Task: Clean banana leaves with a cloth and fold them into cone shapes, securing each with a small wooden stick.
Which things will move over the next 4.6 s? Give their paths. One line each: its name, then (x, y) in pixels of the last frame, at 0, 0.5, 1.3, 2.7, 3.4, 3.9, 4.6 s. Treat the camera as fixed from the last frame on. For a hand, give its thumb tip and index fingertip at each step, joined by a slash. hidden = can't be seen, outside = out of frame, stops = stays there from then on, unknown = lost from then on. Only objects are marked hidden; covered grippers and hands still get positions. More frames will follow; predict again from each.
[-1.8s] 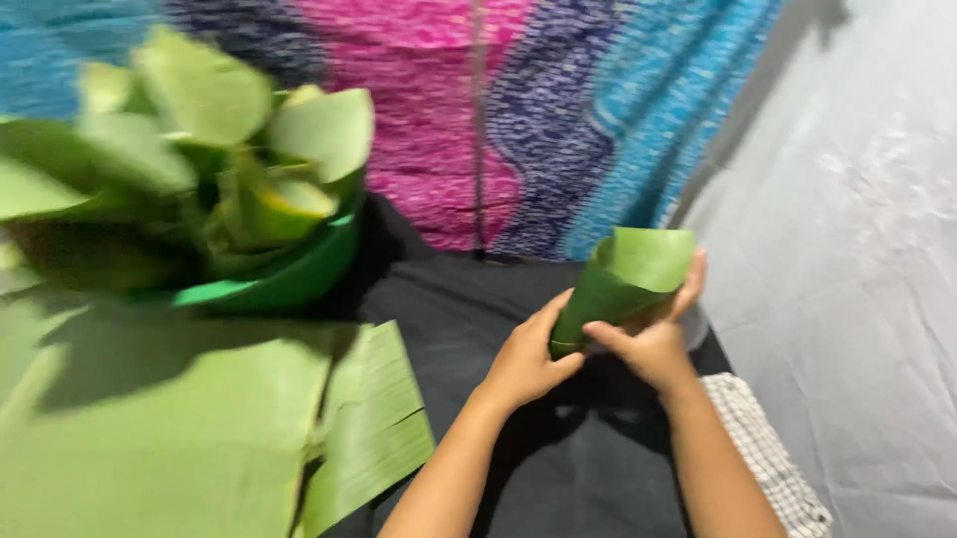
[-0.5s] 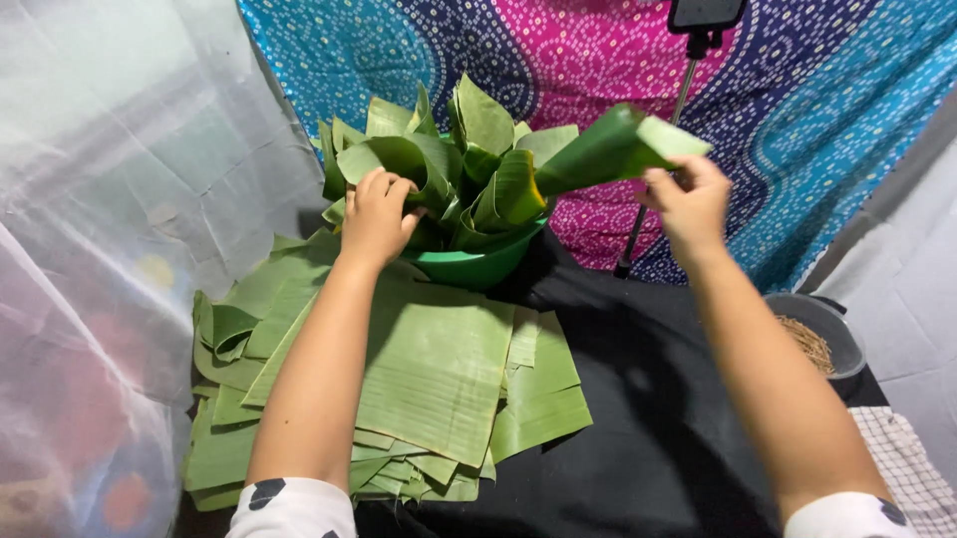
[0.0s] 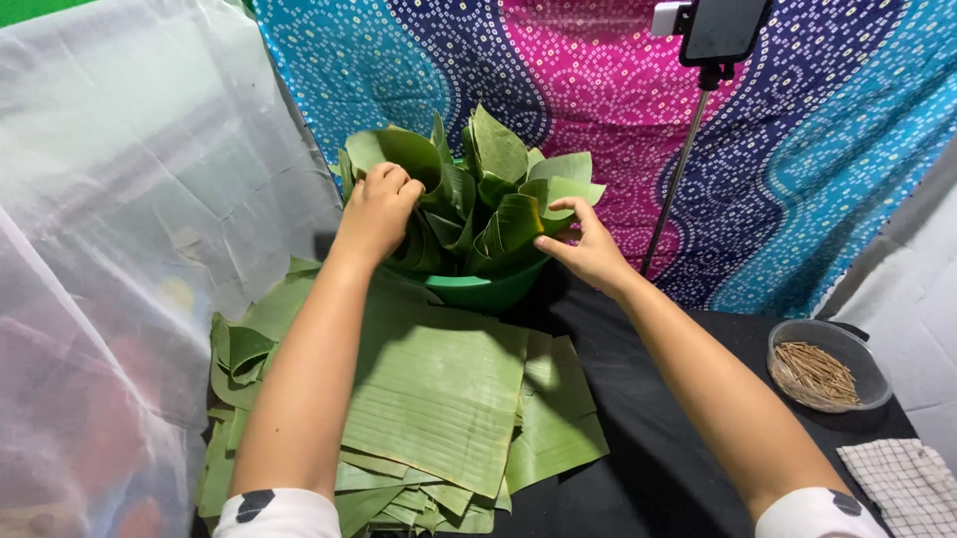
rolled banana leaf cone: (562, 206) (561, 202) (547, 232) stops
banana leaf cone with yellow edge: (401, 179) (404, 234) (401, 268) stops
stack of flat banana leaves: (419, 389) (419, 389) (419, 389) (370, 382) (365, 385) (353, 371) (362, 373)
left hand: (414, 203)/(413, 194) (417, 211)/(419, 207) (430, 347)/(424, 327) (382, 445)/(403, 414) (395, 493)/(417, 414) (360, 424)/(373, 388) (363, 434)/(381, 394)
right hand: (538, 241)/(551, 205) (540, 226)/(561, 179) (573, 298)/(585, 273) (532, 418)/(552, 385) (458, 400)/(467, 372) (533, 418)/(530, 396) (472, 425)/(514, 399)

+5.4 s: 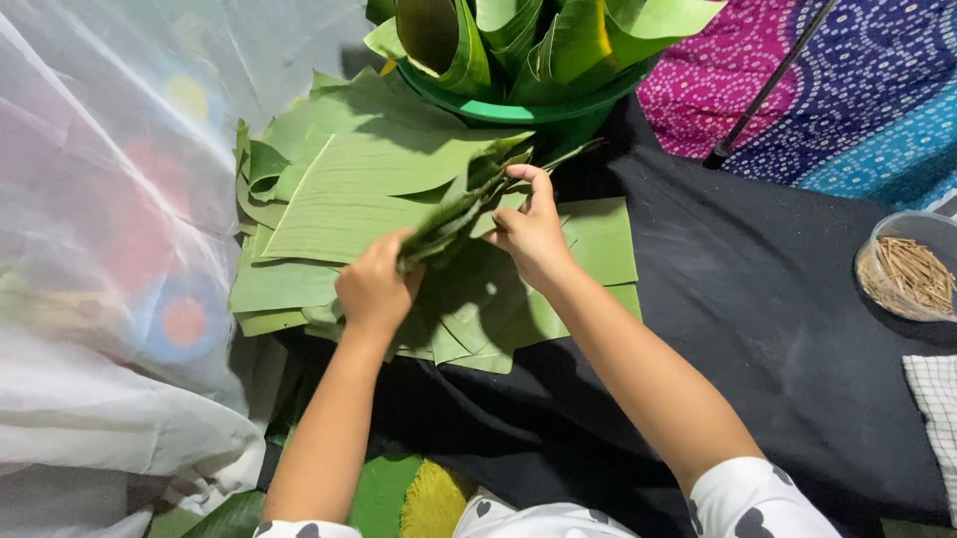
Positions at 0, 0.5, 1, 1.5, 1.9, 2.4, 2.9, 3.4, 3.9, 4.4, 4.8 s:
rectangular banana leaf piece: hidden hidden hidden (492, 275) (664, 307) (753, 332) (771, 347) (809, 355) stops
white checkered cloth: (935, 426) (935, 426) (935, 426) (935, 426) (935, 426) (935, 426) (935, 426) (949, 431) outside (681, 337) (812, 321)
stack of flat banana leaves: (386, 197) (388, 192) (384, 191) (387, 193) (415, 213) (449, 218) stops
left hand: (417, 261)/(410, 231) (423, 239)/(405, 231) (421, 239)/(407, 234) (426, 240)/(410, 236) (437, 310)/(445, 279) (633, 345)/(644, 308) (649, 352)/(640, 319) (644, 361)/(646, 307) (640, 345)/(642, 304) (616, 332)/(628, 307) (625, 331)/(627, 310)
right hand: (501, 219)/(512, 175) (466, 323)/(478, 291) (477, 326)/(496, 288) (510, 262)/(510, 265) (753, 343)/(742, 331) (873, 422)/(907, 382) (840, 355)/(863, 320) outside (923, 424)/(947, 426) (628, 327)/(635, 287) (752, 302)/(779, 273)

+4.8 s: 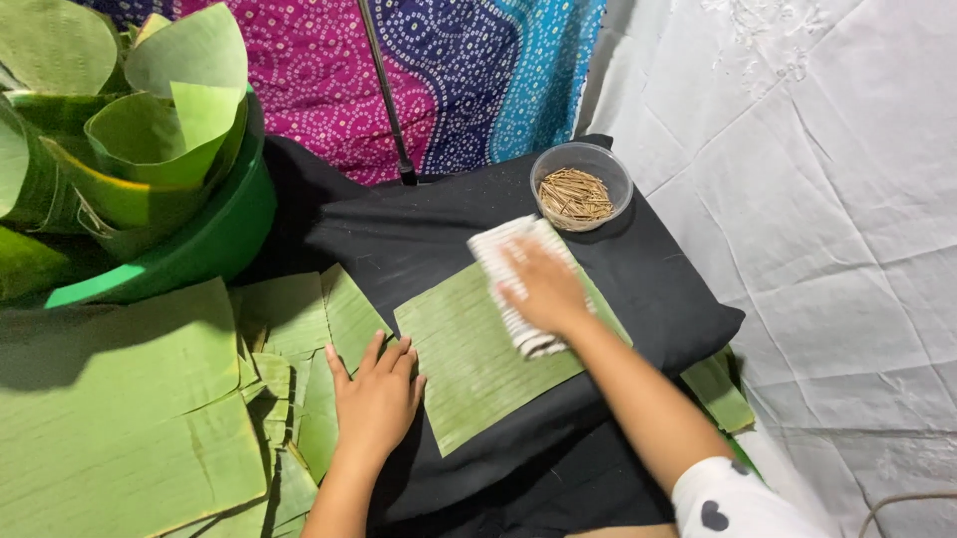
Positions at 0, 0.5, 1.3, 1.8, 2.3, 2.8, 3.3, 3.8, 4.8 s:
rectangular banana leaf piece: (501, 347) (501, 347) (501, 347) (507, 336) (555, 420) (488, 341) stops
white checkered cloth: (531, 284) (467, 374) (665, 297) (665, 297) (665, 297) (645, 278) (541, 309) (497, 309) (654, 306)
left hand: (420, 378)/(412, 356) (411, 380)/(413, 359) (456, 444)/(456, 384) (426, 408)/(452, 395) (378, 363)/(365, 340) (428, 389)/(414, 348) (424, 396)/(409, 360) (415, 400)/(398, 357) (450, 430)/(423, 356)
right hand: (496, 285)/(503, 245) (431, 379)/(423, 333) (588, 328)/(579, 288) (558, 386)/(549, 337) (764, 458)/(673, 345) (615, 296)/(628, 262) (531, 311)/(540, 286) (457, 316)/(469, 274) (632, 303)/(621, 263)

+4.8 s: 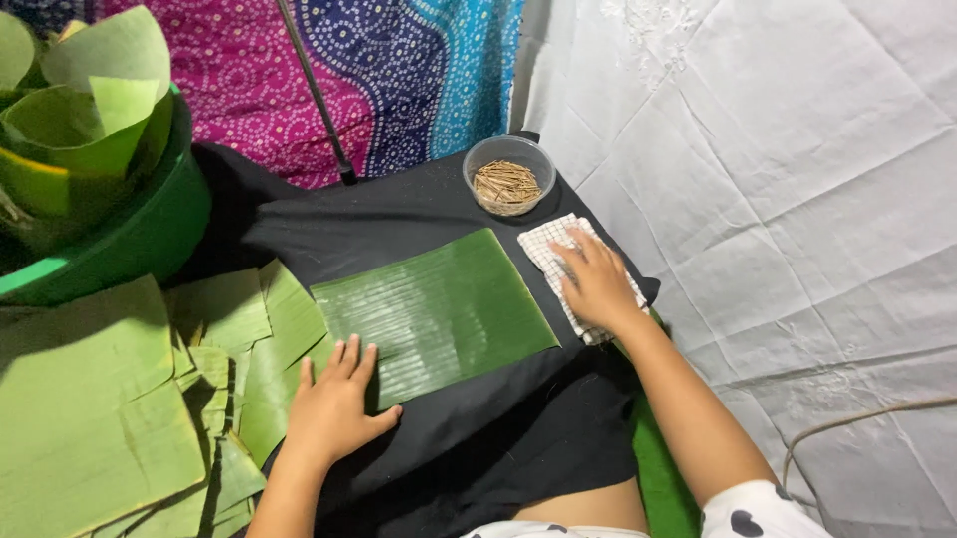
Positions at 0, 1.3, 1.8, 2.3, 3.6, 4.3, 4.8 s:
rectangular banana leaf piece: (434, 317) (469, 339) (471, 342) (468, 350) (490, 309) (439, 370) (433, 329)
left hand: (401, 411)/(372, 344) (400, 353)/(352, 324) (414, 371)/(400, 353) (388, 354)/(381, 343) (416, 389)/(352, 378) (344, 341)/(282, 277) (374, 378)/(381, 335)
right hand: (563, 278)/(552, 243) (518, 268)/(504, 259) (526, 308)/(527, 310) (510, 353)/(501, 348) (473, 367)/(453, 329) (440, 320)/(444, 322) (486, 195)/(475, 206)

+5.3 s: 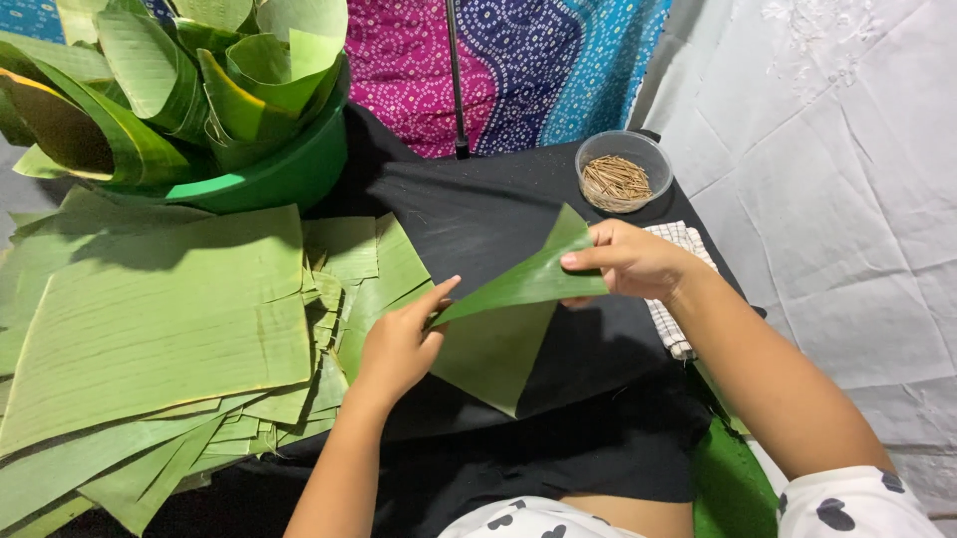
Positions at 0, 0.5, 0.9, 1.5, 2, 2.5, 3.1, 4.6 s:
rectangular banana leaf piece: (508, 306) (497, 308) (494, 301) (518, 326) (522, 320) (529, 312) (529, 336) (548, 305)
left hand: (434, 333)/(456, 280) (413, 334)/(414, 283) (425, 321)/(375, 281) (481, 384)/(498, 299) (504, 399)/(500, 327) (506, 393)/(489, 324) (508, 405)/(502, 349) (448, 352)/(447, 364)
right hand: (562, 262)/(551, 267) (539, 299)/(537, 278) (559, 334)/(578, 339) (571, 348)/(519, 360) (594, 265)/(567, 240) (586, 297)/(559, 255) (560, 312)/(564, 307) (548, 333)/(542, 301)

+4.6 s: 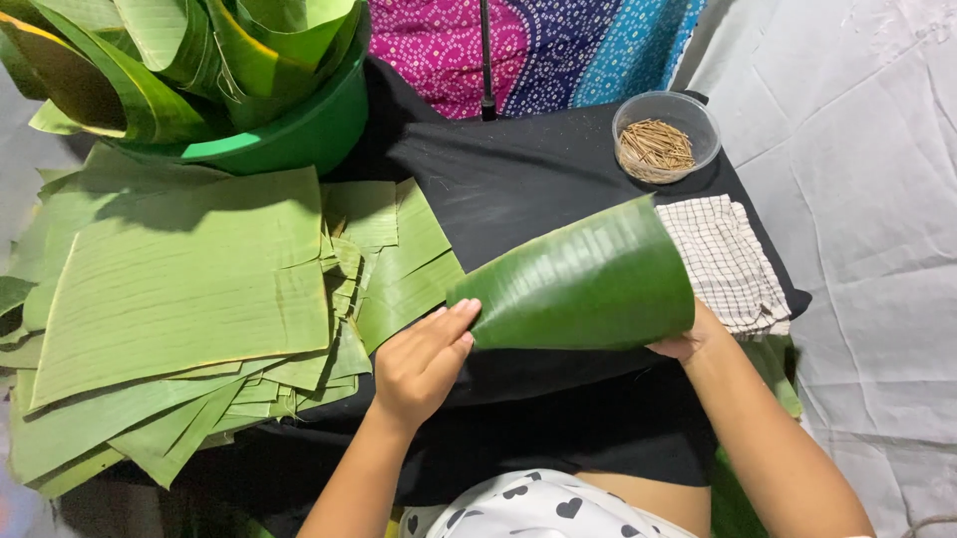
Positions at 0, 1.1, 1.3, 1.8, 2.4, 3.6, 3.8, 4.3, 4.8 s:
rectangular banana leaf piece: (580, 287) (529, 290) (533, 300) (548, 313) (532, 310) (570, 326) (568, 327) (568, 331) (566, 298)
left hand: (472, 333)/(471, 345) (492, 324)/(520, 333) (495, 319)/(520, 330) (493, 316)/(526, 312) (475, 341)/(467, 271) (529, 402)/(545, 337) (528, 410)/(537, 348) (527, 414)/(539, 352) (471, 358)/(503, 302)
right hand: (578, 315)/(572, 281) (578, 299)/(575, 273) (577, 314)/(573, 269) (588, 270)/(575, 231) (597, 328)/(578, 318) (613, 291)/(602, 262) (609, 303)/(603, 267) (612, 288)/(608, 281) (610, 275)/(631, 265)

